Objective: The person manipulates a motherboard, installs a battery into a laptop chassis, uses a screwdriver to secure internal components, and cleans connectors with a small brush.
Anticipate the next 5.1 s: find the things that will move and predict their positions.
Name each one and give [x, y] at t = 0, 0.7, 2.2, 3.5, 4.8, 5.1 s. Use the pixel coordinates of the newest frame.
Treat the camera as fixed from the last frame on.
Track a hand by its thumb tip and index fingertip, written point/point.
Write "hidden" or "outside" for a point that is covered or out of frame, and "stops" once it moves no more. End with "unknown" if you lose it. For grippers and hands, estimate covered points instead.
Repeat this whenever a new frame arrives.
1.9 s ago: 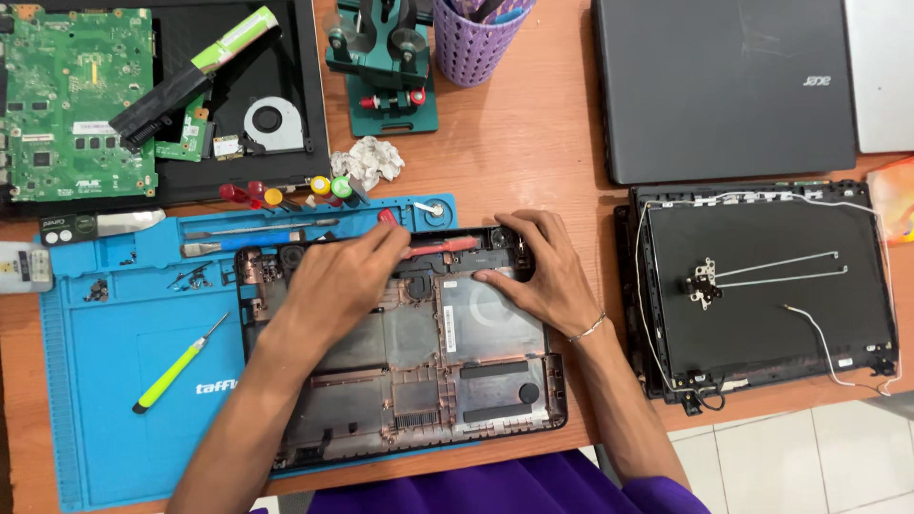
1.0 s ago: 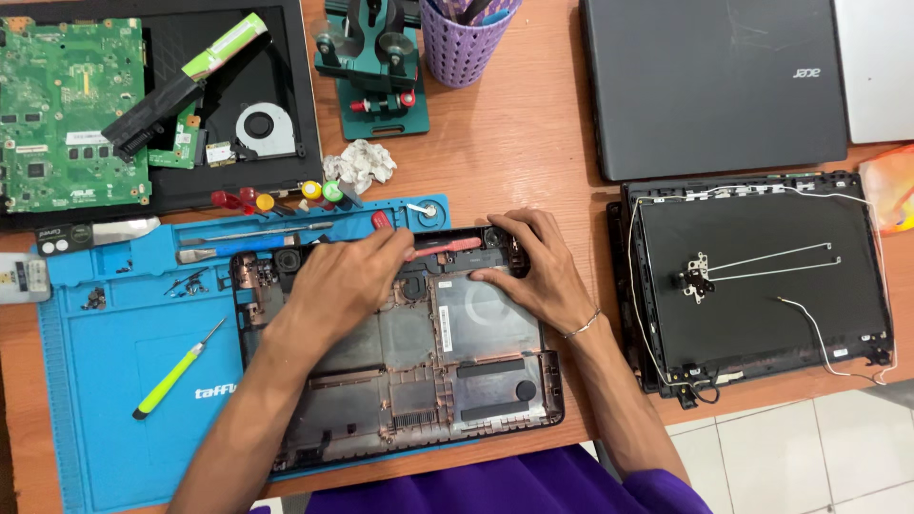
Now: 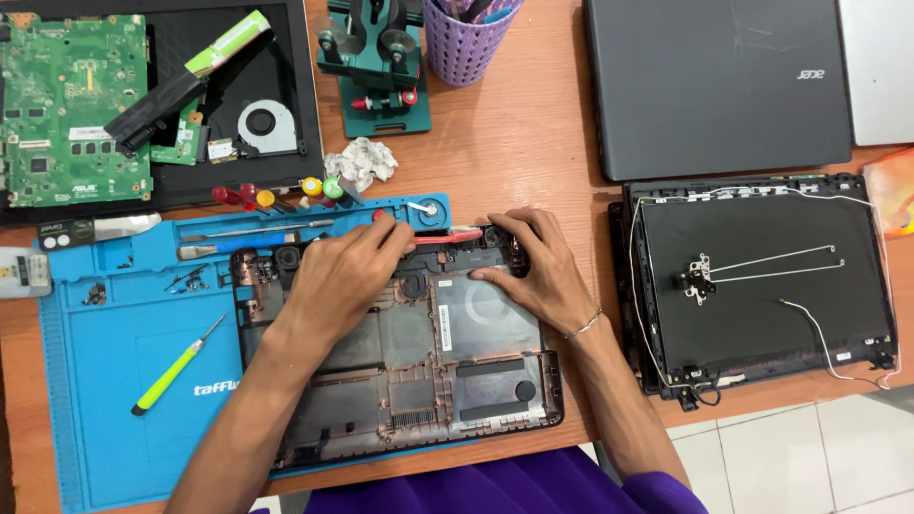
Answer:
pink toothbrush: [426, 240] [429, 237] [417, 250] [410, 251] [414, 255] [417, 254]
left hand: [401, 247]/[396, 242] [404, 247]/[389, 248] [378, 254]/[388, 242] [381, 248]/[388, 236] [386, 251]/[379, 257] [397, 249]/[392, 250]

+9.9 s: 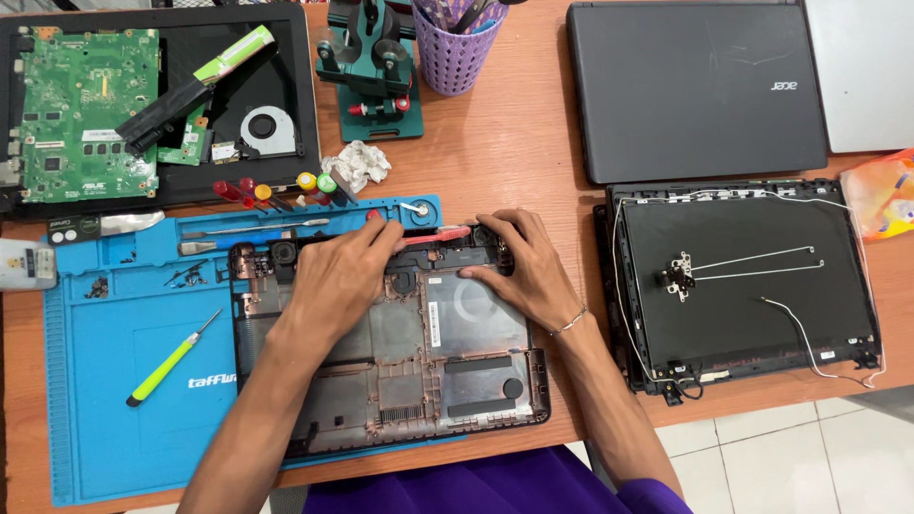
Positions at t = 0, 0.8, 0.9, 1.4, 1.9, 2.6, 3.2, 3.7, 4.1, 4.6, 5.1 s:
pink toothbrush: [416, 240] [422, 241] [420, 241] [375, 246] [391, 250] [380, 249] [389, 249] [389, 248] [380, 243] [402, 241] [412, 241]
left hand: [397, 244]/[390, 239] [402, 246]/[397, 242] [396, 247]/[392, 240] [351, 257]/[340, 258] [366, 254]/[373, 238] [360, 253]/[355, 248] [358, 248]/[362, 247] [368, 248]/[364, 246] [356, 243]/[350, 243] [379, 245]/[375, 242] [390, 241]/[383, 242]

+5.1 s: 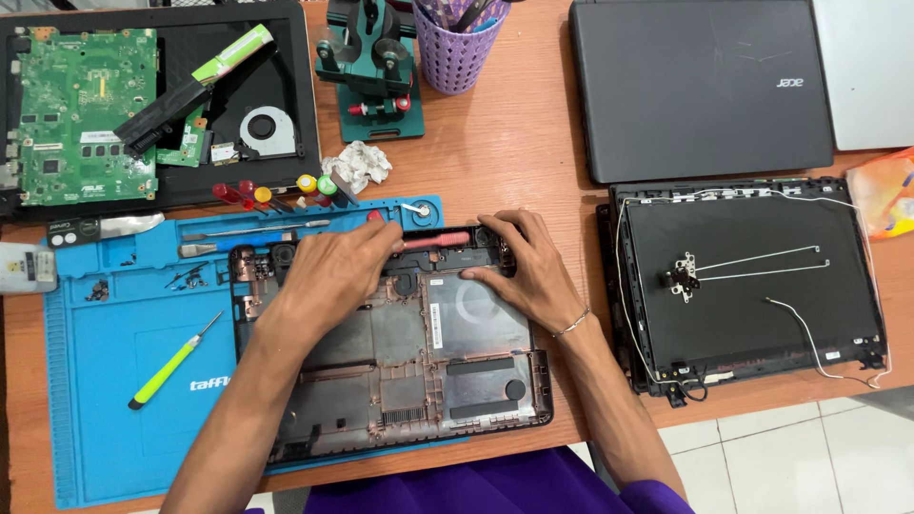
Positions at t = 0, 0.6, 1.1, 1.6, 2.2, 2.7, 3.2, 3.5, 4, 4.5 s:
pink toothbrush: [414, 243] [412, 239] [417, 245] [412, 240] [411, 241] [414, 248] [409, 244] [407, 254] [400, 269] [397, 278]
left hand: [392, 243]/[385, 244] [384, 240]/[384, 236] [391, 247]/[389, 243] [378, 240]/[381, 239] [385, 245]/[381, 243] [397, 247]/[382, 255] [388, 244]/[378, 248] [382, 259]/[371, 260] [371, 277]/[365, 275] [366, 291]/[362, 287]

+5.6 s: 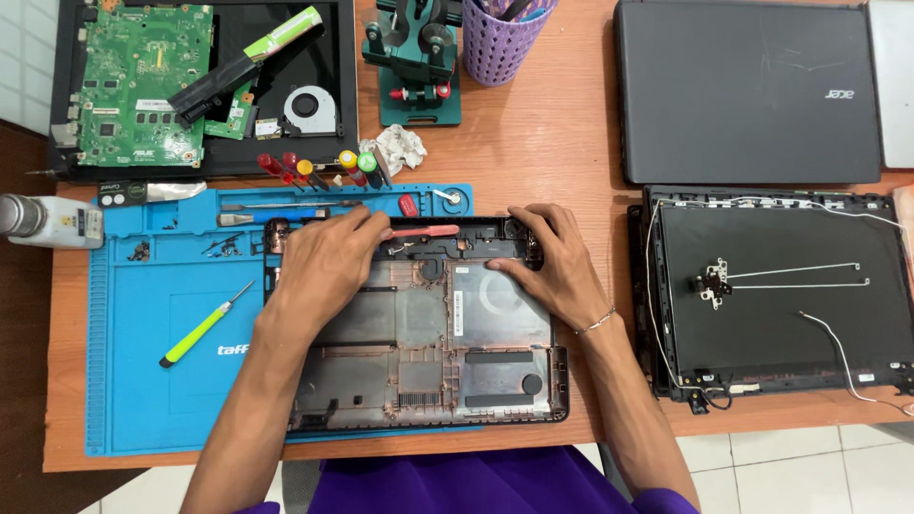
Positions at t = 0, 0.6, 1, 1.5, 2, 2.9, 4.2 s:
pink toothbrush: [403, 233] [386, 237] [387, 238] [321, 243] [313, 252] [294, 252] [311, 260]
left hand: [380, 231]/[379, 227] [369, 239]/[359, 238] [369, 239]/[362, 235] [301, 248]/[285, 252] [289, 267]/[279, 273] [277, 274]/[269, 287] [290, 282]/[285, 286]

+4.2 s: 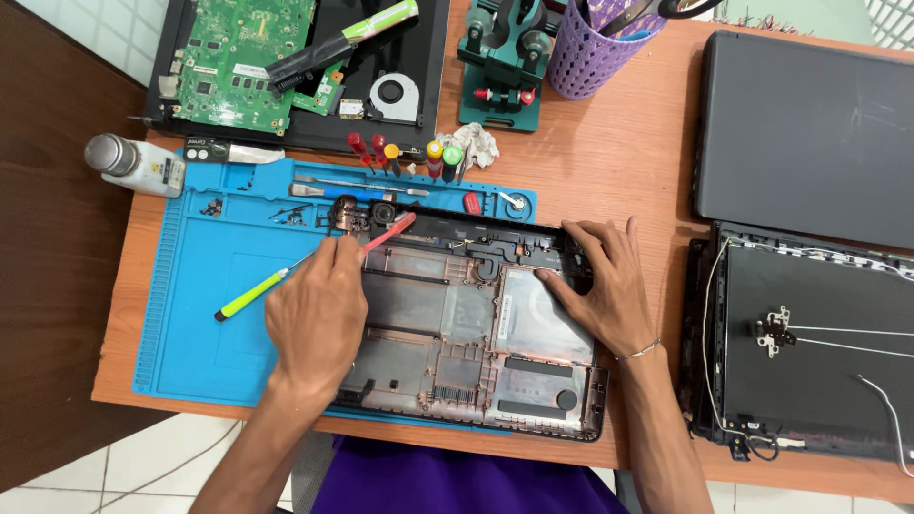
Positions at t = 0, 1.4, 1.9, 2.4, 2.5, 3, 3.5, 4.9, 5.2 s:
pink toothbrush: [377, 241] [379, 230] [376, 235] [373, 245] [368, 235] [373, 237] [395, 227] [433, 229] [440, 228]
left hand: [354, 259]/[349, 262] [349, 248]/[350, 249] [343, 256]/[353, 239] [338, 259]/[342, 255] [332, 256]/[336, 245] [353, 245]/[347, 242] [356, 230]/[358, 227] [383, 232]/[400, 225] [393, 229]/[414, 218]

